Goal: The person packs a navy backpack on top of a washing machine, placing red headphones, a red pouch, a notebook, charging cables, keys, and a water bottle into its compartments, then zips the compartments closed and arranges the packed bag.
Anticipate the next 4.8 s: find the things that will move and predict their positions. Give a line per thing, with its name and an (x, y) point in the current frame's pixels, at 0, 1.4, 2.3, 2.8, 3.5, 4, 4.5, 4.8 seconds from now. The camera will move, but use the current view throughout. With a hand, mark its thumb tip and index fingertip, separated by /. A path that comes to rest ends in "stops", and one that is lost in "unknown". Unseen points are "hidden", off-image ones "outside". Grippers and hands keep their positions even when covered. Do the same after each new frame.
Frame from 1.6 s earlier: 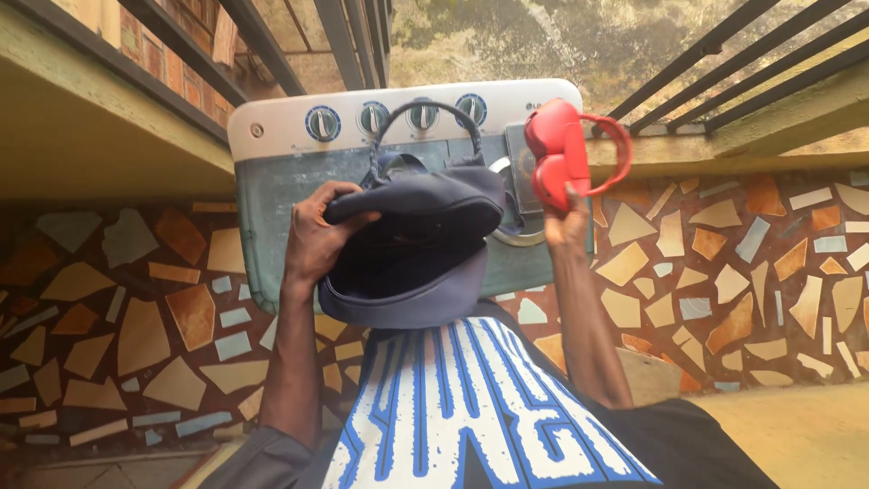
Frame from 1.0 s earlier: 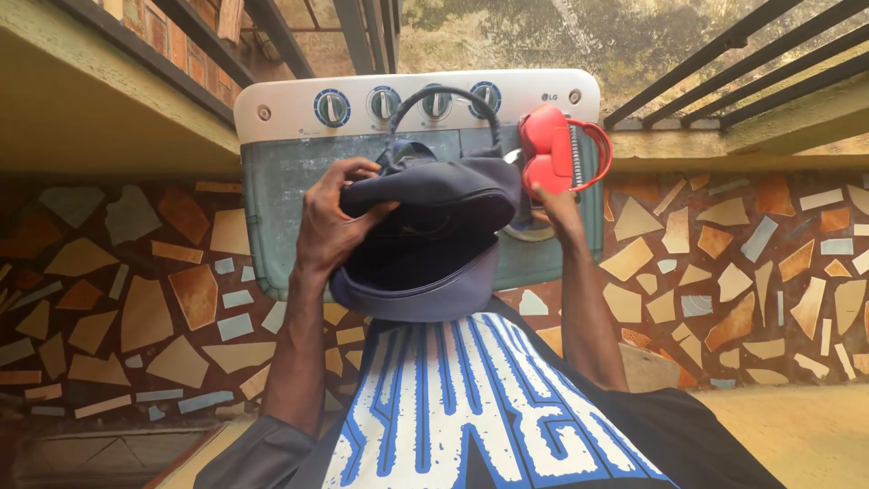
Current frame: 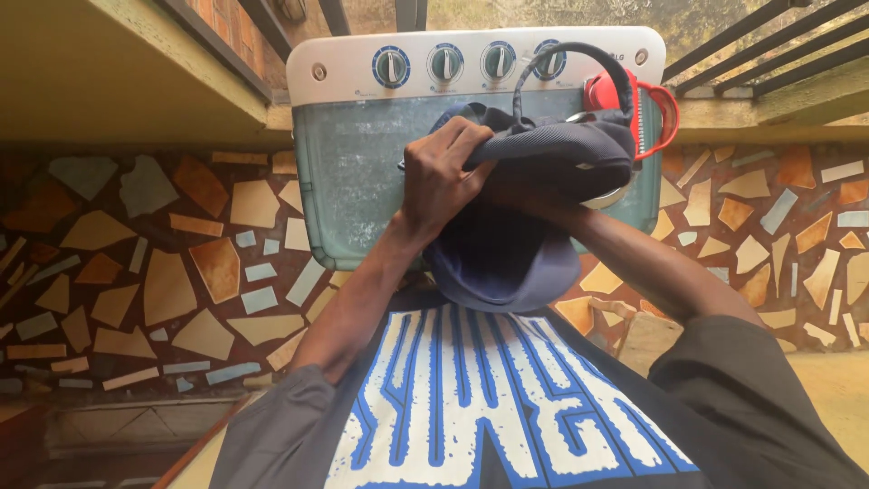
navy backpack: (523, 204) (586, 211) (672, 211) (749, 172) stops
white cable: hidden (651, 178) outside (708, 47) (588, 68) (566, 106) stops
bunch of keys: hidden hidden (528, 180) (578, 181) (586, 207) (638, 201) (717, 159) (672, 126)
left hand: (501, 145)/(490, 131) (578, 196)/(591, 154) (543, 159)/(520, 168) (584, 212)/(582, 191) (593, 218)/(577, 207) (620, 232)/(647, 175) (604, 228)/(628, 195) (565, 228)/(575, 210)
right hand: (485, 168)/(483, 154) (754, 146)/(730, 154) outside outside (592, 56)/(602, 35) (629, 246)/(662, 175) (707, 162)/(720, 135) (692, 127)/(674, 101)

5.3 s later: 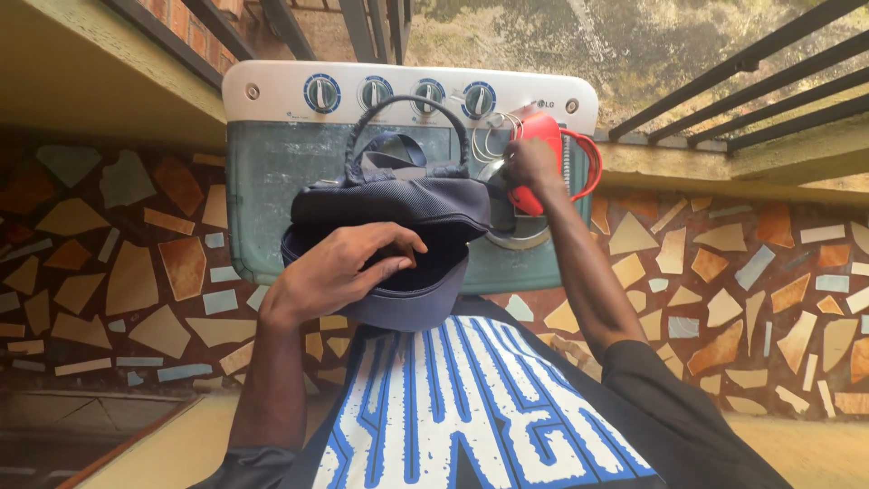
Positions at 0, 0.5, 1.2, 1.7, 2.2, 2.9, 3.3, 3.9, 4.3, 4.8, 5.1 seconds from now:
navy backpack: (394, 238) (405, 245) (399, 254) (367, 261) (378, 265) (402, 256) (412, 269) (401, 255) (406, 244) (394, 272) (403, 279)
dark gray oblong case with red and white label: hidden hidden hidden hidden hidden (418, 304) (611, 131) (479, 139) (488, 130) stops
left hand: (407, 263)/(418, 242) (363, 270)/(365, 214) (398, 256)/(394, 234) (342, 202)/(332, 184) (355, 205)/(344, 184) (337, 178)/(326, 166) (354, 179)/(335, 173) (352, 186)/(330, 168) (388, 206)/(369, 191) (405, 244)/(390, 223) (404, 240)/(392, 220)
right hand: (513, 160)/(509, 157) (523, 151)/(522, 158) (381, 243)/(374, 235) (398, 248)/(391, 232) (379, 269)/(368, 254) (445, 317)/(411, 283) (636, 145)/(657, 122) (508, 135)/(520, 117) (408, 289)/(383, 290) (417, 277)/(418, 272) (400, 277)/(410, 272)

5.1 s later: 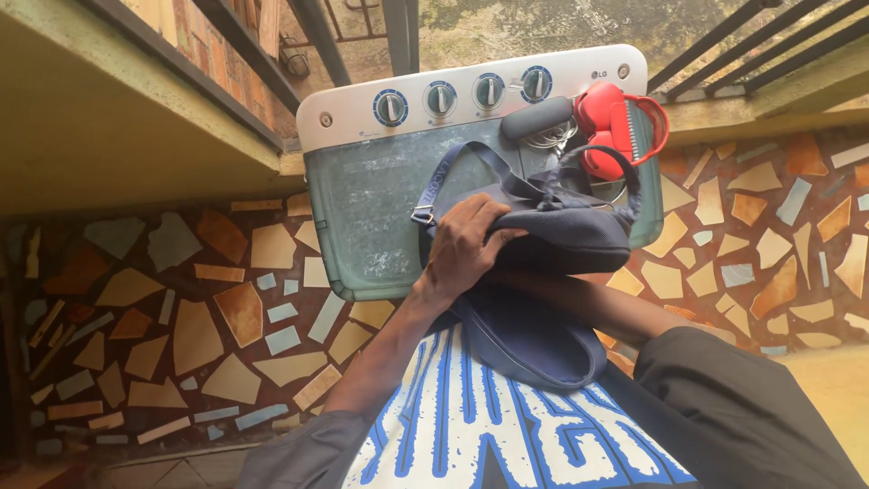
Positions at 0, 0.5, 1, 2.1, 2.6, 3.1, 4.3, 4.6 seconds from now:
navy backpack: (530, 265) (530, 245) (520, 231) (509, 229) (518, 260) (487, 227) (487, 217) (441, 207)
black cable: hidden (657, 276) (562, 66) (545, 92) stops
yellow pencil: hidden (660, 343) (554, 105) hidden hidden hidden hidden (589, 120)
left hand: (520, 228)/(505, 212) (472, 191)/(460, 189) (454, 197)/(433, 202) (452, 188)/(431, 186) (524, 276)/(509, 253) (424, 169)/(407, 160) (426, 223)/(398, 194) (518, 142)/(520, 114)
right hand: (488, 272)/(494, 265) (691, 336)/(688, 313) (574, 106)/(574, 100) (596, 213)/(573, 226) (506, 252)/(494, 240) (513, 273)/(506, 273) (559, 206)/(541, 189) (496, 244)/(481, 244)

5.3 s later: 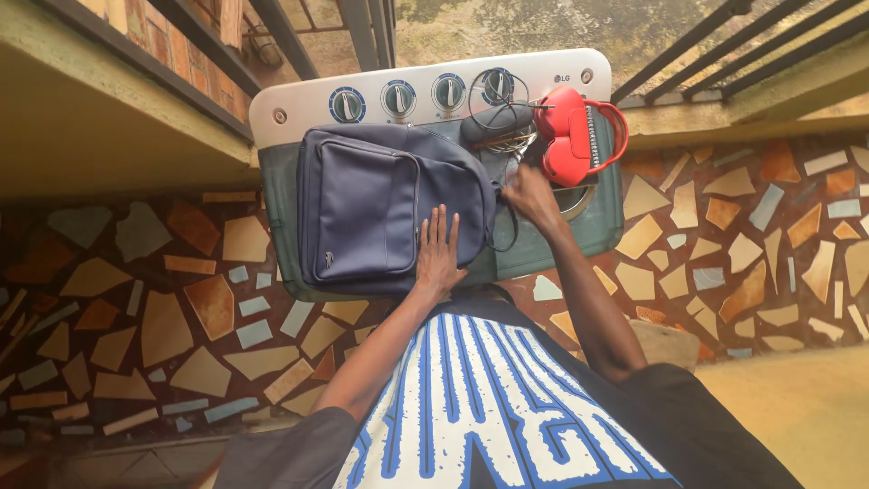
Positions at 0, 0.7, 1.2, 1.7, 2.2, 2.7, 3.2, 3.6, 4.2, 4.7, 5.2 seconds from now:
navy backpack: (391, 206) (376, 214) (358, 210) (381, 220) (396, 218) (388, 231) (378, 229) (376, 240) (378, 235) (387, 228) (374, 230)
dark gray oblong case with red and white label: (496, 124) (496, 124) (496, 124) (496, 124) (496, 124) (483, 134) (473, 204) hidden hidden hidden hidden
black cable: (500, 102) (486, 110) (438, 200) hidden hidden hidden hidden hidden hidden hidden hidden
yellow pencil: (500, 145) (500, 145) (500, 145) (500, 145) (500, 145) (500, 145) (500, 145) (500, 145) (500, 145) (479, 144) (456, 193)
left hand: (466, 271)/(454, 214) (435, 246)/(431, 207) (351, 229)/(347, 200) (387, 246)/(388, 214) (421, 249)/(421, 218) (482, 246)/(461, 221) (392, 218)/(385, 203) (410, 237)/(402, 217) (437, 230)/(420, 204) (460, 233)/(438, 210) (384, 230)/(374, 218)
right hand: (507, 190)/(513, 177) (515, 110)/(509, 100) (439, 217)/(433, 215) (372, 231)/(365, 226) (469, 217)/(457, 209) (497, 151)/(490, 112) (505, 190)/(477, 214) (392, 205)/(391, 197) (441, 207)/(440, 200) (504, 144)/(502, 135) (461, 216)/(455, 202)

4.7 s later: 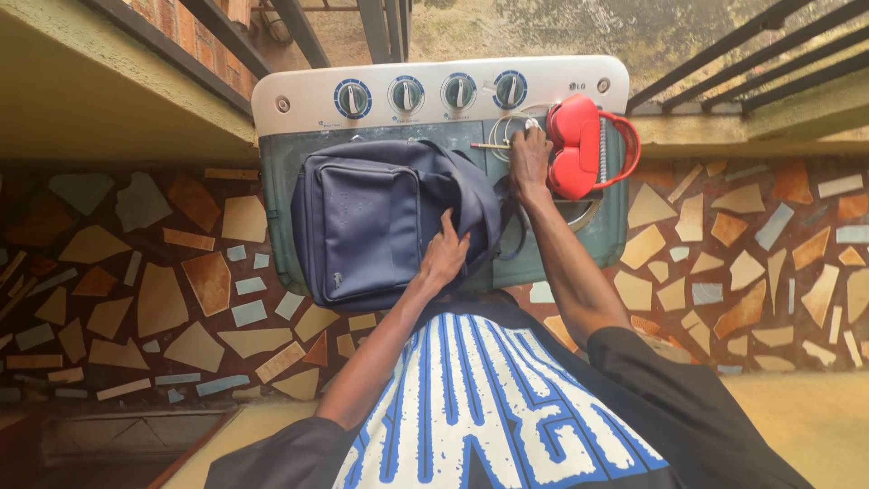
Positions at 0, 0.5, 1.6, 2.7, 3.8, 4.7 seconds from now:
navy backpack: (394, 224) (383, 228) (368, 229) (378, 240) (367, 238) (381, 234)
white cable: (513, 132) (513, 132) (497, 134) (527, 194) hidden hidden
yellow pencil: (494, 147) (474, 203) hidden hidden hidden hidden
left hand: (467, 235)/(446, 209) (393, 229)/(384, 216) (431, 232)/(420, 212) (430, 229)/(417, 209) (397, 242)/(393, 224) (464, 242)/(448, 212)
right hand: (517, 146)/(515, 137) (472, 219)/(466, 204) (480, 164)/(516, 107) (519, 190)/(501, 181) (373, 237)/(366, 232) (495, 163)/(499, 125)

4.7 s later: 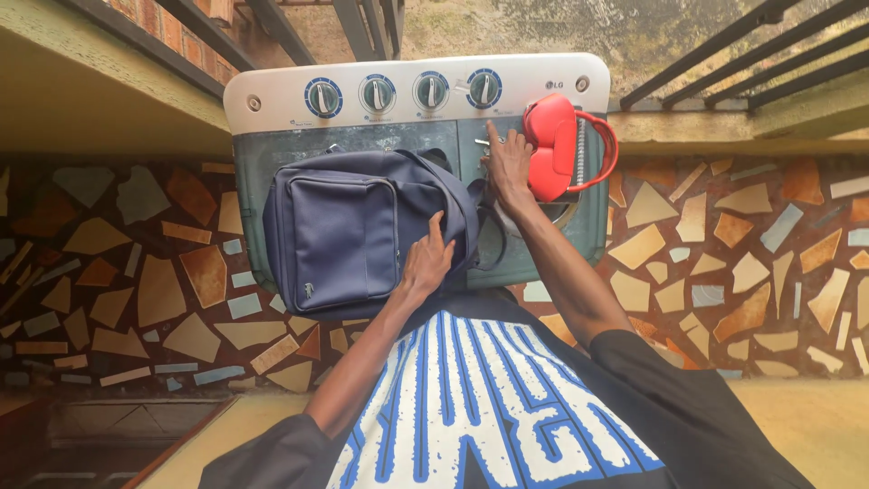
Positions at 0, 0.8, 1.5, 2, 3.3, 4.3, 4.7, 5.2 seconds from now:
navy backpack: (369, 231) (356, 235) (384, 231) (387, 230) (359, 238) (374, 226) (371, 229) (348, 246)
red headphones in red case: (561, 147) (561, 147) (561, 147) (578, 129) (425, 265) hidden hidden hidden
dark spiral notebook: (578, 158) (578, 158) (578, 158) (578, 158) (578, 158) (561, 149) (556, 158) (418, 248)
bunch of keys: (487, 149) (408, 223) hidden hidden hidden hidden hidden hidden
left hand: (452, 241)/(436, 211) (365, 238)/(366, 209) (418, 233)/(412, 201) (432, 225)/(420, 197) (399, 234)/(396, 199) (461, 231)/(445, 196) (449, 228)/(438, 203) (371, 251)/(362, 223)
right hand: (487, 163)/(492, 124) (422, 224)/(415, 215) (426, 232)/(416, 222) (540, 147)/(609, 131) (412, 231)/(405, 231) (552, 192)/(592, 178) (553, 189)/(577, 181) (444, 231)/(442, 213)

